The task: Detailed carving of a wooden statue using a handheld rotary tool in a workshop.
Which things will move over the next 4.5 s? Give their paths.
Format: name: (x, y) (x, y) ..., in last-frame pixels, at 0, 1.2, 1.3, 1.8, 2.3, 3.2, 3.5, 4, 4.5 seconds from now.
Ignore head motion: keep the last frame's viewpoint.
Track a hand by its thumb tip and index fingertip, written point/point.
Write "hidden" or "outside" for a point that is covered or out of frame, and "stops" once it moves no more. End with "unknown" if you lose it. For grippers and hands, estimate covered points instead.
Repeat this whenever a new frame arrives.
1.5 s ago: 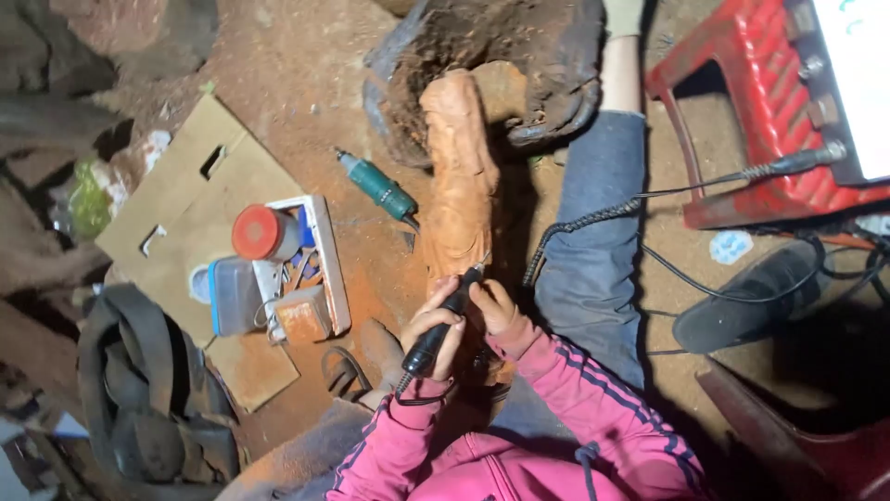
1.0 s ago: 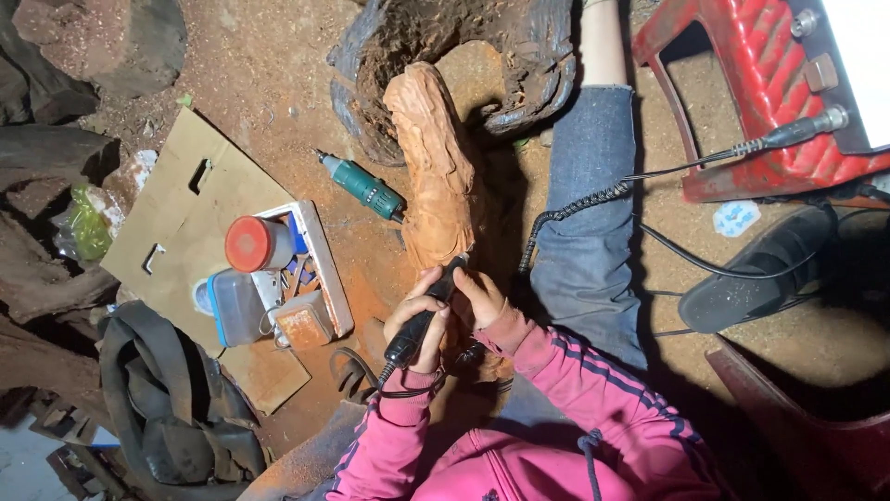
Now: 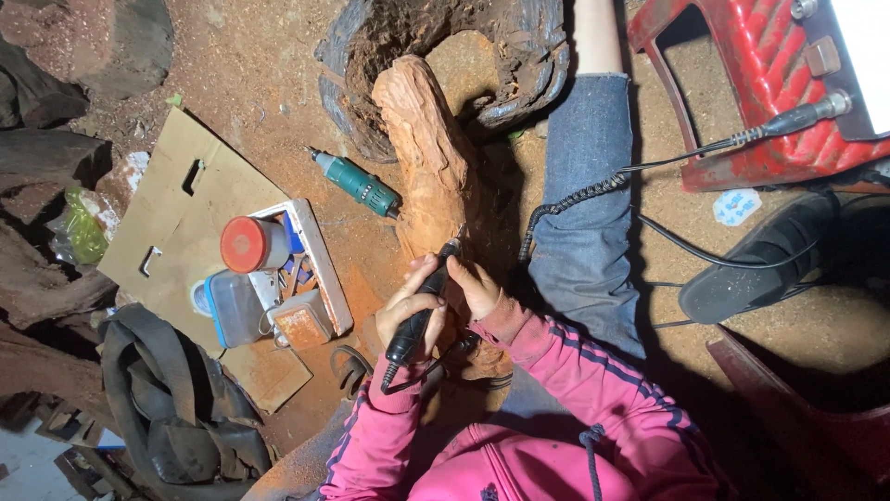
black rotary carving handpiece: (421, 303) (424, 297) (436, 272) (452, 290) (440, 298) stops
left hand: (449, 300)/(448, 303) (450, 311)/(447, 300) (457, 283)/(452, 292) (481, 299)/(474, 303) (467, 291)/(460, 295) (478, 287)/(475, 289) stops
right hand: (437, 252)/(423, 264) (436, 251)/(421, 263) (454, 237)/(446, 238) (474, 237)/(464, 242) (458, 249)/(448, 250) (466, 253)/(447, 249) (459, 251)/(438, 256) stops

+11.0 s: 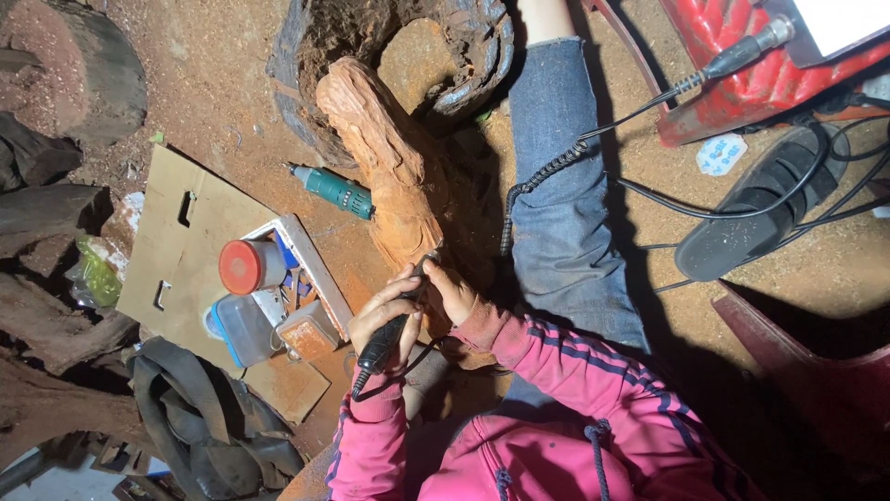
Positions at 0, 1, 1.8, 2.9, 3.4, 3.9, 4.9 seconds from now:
black rotary carving handpiece: (396, 315) (410, 328) (477, 270) (486, 266) stops
left hand: (423, 307)/(422, 310) (429, 324)/(429, 329) (479, 293)/(459, 259) (489, 289)/(467, 256) (491, 288)/(469, 256) stops
right hand: (422, 262)/(404, 282) (422, 276)/(419, 299) (458, 248)/(477, 261) (469, 244)/(482, 256) (461, 249)/(477, 260) stops

